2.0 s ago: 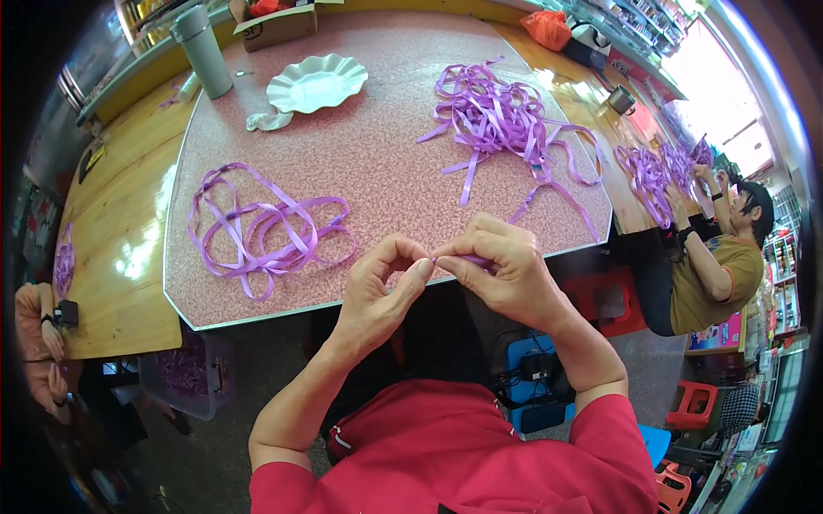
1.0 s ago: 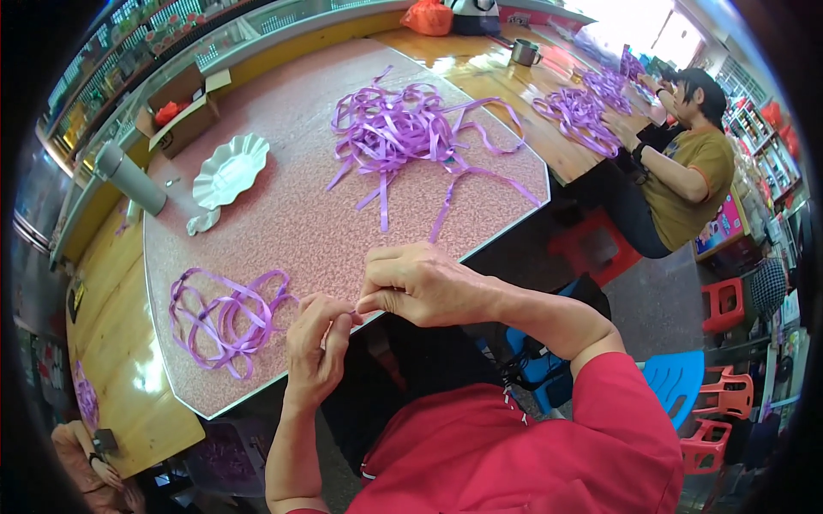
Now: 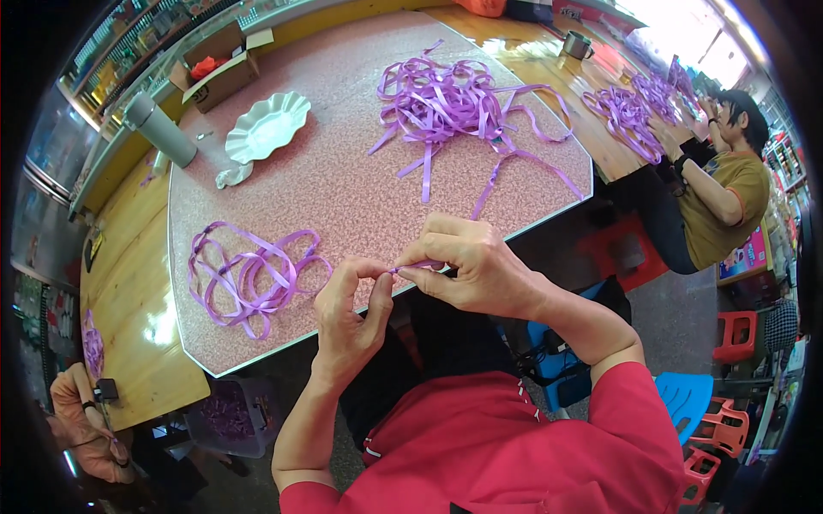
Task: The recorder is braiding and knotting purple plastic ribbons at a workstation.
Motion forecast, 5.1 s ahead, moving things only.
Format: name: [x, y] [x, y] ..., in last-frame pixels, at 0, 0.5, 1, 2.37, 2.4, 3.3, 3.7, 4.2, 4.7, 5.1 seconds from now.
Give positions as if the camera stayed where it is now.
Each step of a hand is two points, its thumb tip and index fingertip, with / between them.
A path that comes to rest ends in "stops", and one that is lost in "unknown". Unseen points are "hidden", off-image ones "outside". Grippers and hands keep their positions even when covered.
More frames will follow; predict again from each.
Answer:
purple plastic ribbon: [491, 180] [500, 179] [449, 208] [496, 213] [496, 221] [366, 271] [368, 268] [380, 263] [421, 257] [422, 238]
left hand: [387, 280]/[382, 273] [428, 278]/[413, 235] [333, 275]/[350, 275] [328, 281]/[333, 289] [330, 281]/[335, 289] [331, 278]/[337, 283] [343, 284]/[340, 268] [342, 276]/[337, 269] [310, 204]/[310, 210] [294, 155]/[255, 128]
right hand: [411, 276]/[410, 264] [405, 256]/[400, 245] [590, 103]/[580, 101] [371, 271]/[366, 251] [362, 274]/[354, 248] [355, 282]/[350, 271] [359, 277]/[357, 266] [358, 270]/[356, 261] [345, 208]/[346, 200] [366, 182]/[372, 178]

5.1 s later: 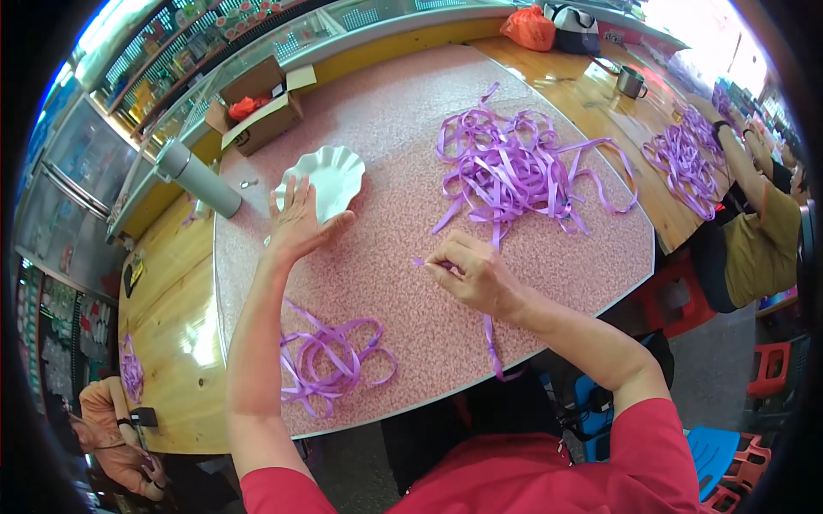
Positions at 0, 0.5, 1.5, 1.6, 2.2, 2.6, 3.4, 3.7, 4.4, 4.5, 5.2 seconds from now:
purple plastic ribbon: [489, 328] [491, 327] [489, 366] [483, 369] [477, 402] [453, 358] [439, 369] [441, 364] [466, 371] [466, 367] [455, 356]
left hand: [352, 218]/[308, 181] [416, 291]/[415, 261] [411, 364]/[404, 364] [414, 373]/[407, 372] [436, 376]/[437, 375] [436, 377]/[432, 373] [429, 376]/[430, 364] [435, 371]/[437, 360] [442, 363]/[436, 359] [447, 363]/[441, 355] [438, 361]/[426, 360]
right hand: [433, 265]/[440, 261] [428, 271]/[430, 266] [436, 336]/[436, 331] [439, 334]/[439, 328] [444, 351]/[448, 356] [454, 356]/[450, 355] [446, 372]/[446, 368] [451, 363]/[453, 361] [455, 347]/[456, 356] [458, 345]/[458, 356] [454, 361]/[449, 350]

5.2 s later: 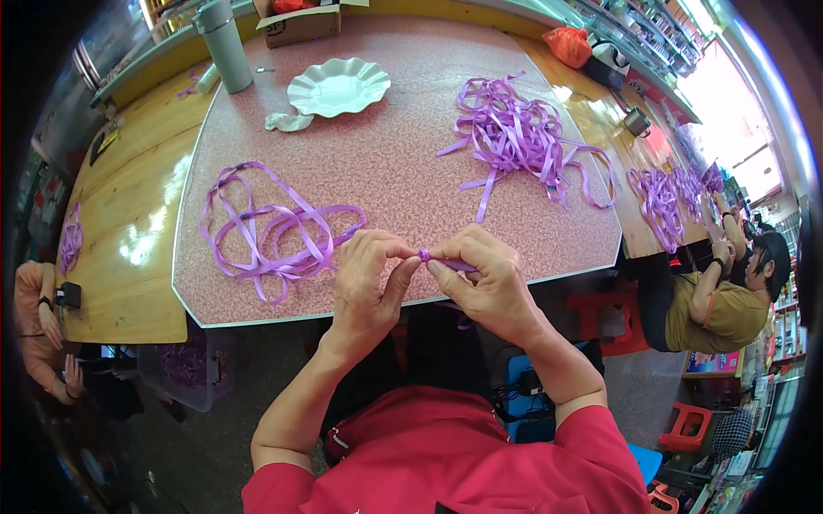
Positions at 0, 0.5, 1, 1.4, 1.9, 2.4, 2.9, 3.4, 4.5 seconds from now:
purple plastic ribbon: [437, 260] [435, 267] [443, 271] [439, 271] [447, 280] [446, 294] [501, 302] [504, 294] [463, 197]
left hand: [418, 263]/[408, 255] [426, 275]/[421, 268] [429, 277]/[425, 271] [430, 280]/[426, 274] [439, 288]/[441, 265] [428, 299]/[426, 291] [478, 313]/[487, 283] [474, 285]/[497, 253] [360, 188]/[359, 195]
right hand: [435, 265]/[433, 252] [447, 273]/[443, 267] [446, 277]/[443, 267] [455, 279]/[452, 266] [456, 281]/[456, 274] [461, 299]/[470, 296] [513, 232]/[499, 249] [601, 156]/[575, 149] [581, 188]/[576, 193]

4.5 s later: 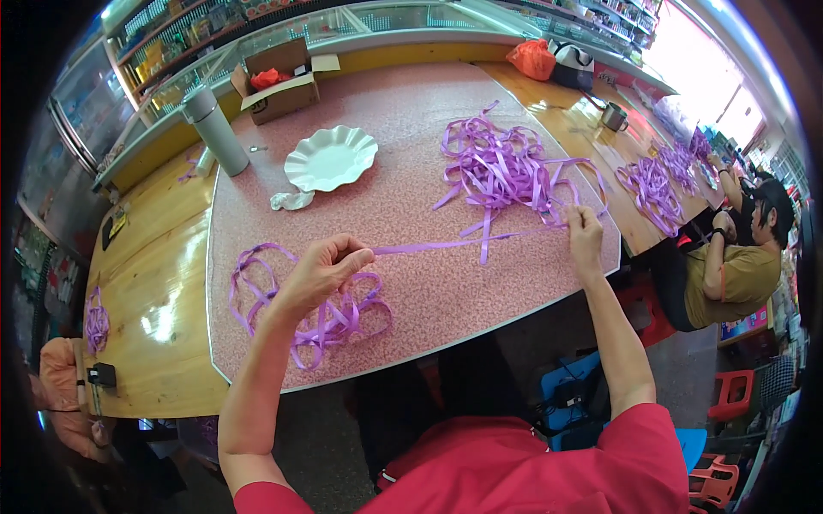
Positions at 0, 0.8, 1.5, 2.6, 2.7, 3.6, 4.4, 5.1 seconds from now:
left hand: [369, 257]/[369, 262] [363, 256]/[359, 255] [356, 257]/[352, 257] [355, 256]/[351, 256] [355, 257]/[351, 256] [352, 260]/[349, 260] [352, 263]/[349, 261] [344, 265]/[344, 266]
right hand: [571, 203]/[568, 209] [578, 212]/[574, 220] [574, 212]/[571, 219] [574, 214]/[570, 221] stops

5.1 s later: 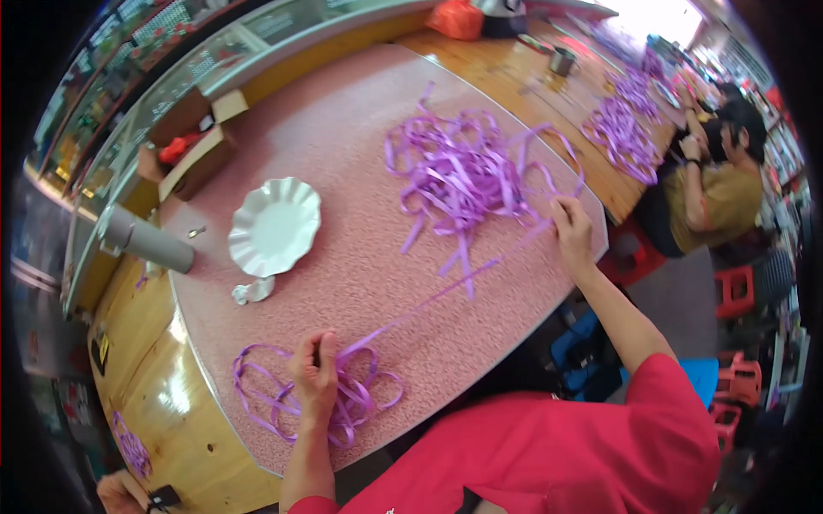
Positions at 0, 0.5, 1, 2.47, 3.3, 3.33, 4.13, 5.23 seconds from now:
purple plastic ribbon: [447, 289] [415, 300] [391, 317] [429, 336] [369, 326] [372, 325] [407, 309] [385, 325]
left hand: [334, 338]/[334, 336] [325, 334]/[328, 333] [284, 369]/[295, 351] [421, 346]/[416, 340] [190, 387]/[196, 385] [188, 386]/[195, 386] [179, 366]/[167, 363] [394, 312]/[416, 270]
right hand: [556, 202]/[554, 202] [485, 264]/[483, 254] [473, 253]/[471, 248] [443, 338]/[433, 328] [479, 280]/[482, 275] [481, 280]/[484, 276] [516, 246]/[510, 243] [491, 295]/[481, 282]

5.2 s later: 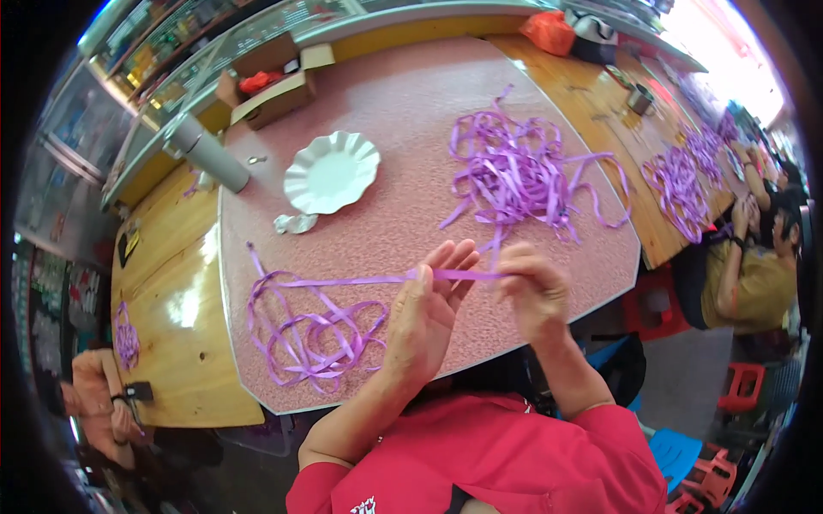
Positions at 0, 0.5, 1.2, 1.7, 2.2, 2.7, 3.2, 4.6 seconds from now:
purple plastic ribbon: [405, 278] [435, 254] [431, 314] [427, 314] [431, 311] [432, 311] [432, 311] [424, 310]
left hand: [416, 268]/[449, 239] [257, 259]/[270, 241] [406, 289]/[415, 276] [396, 288]/[397, 276] [395, 287]/[395, 274] [401, 286]/[400, 277] [406, 288]/[404, 280] [407, 298]/[405, 291]
right hand: [507, 282]/[502, 266] [650, 239]/[643, 226] [408, 292]/[402, 272] [414, 276]/[407, 267] [420, 282]/[411, 272] [422, 286]/[412, 276] [420, 288]/[412, 277] [424, 300]/[417, 290]

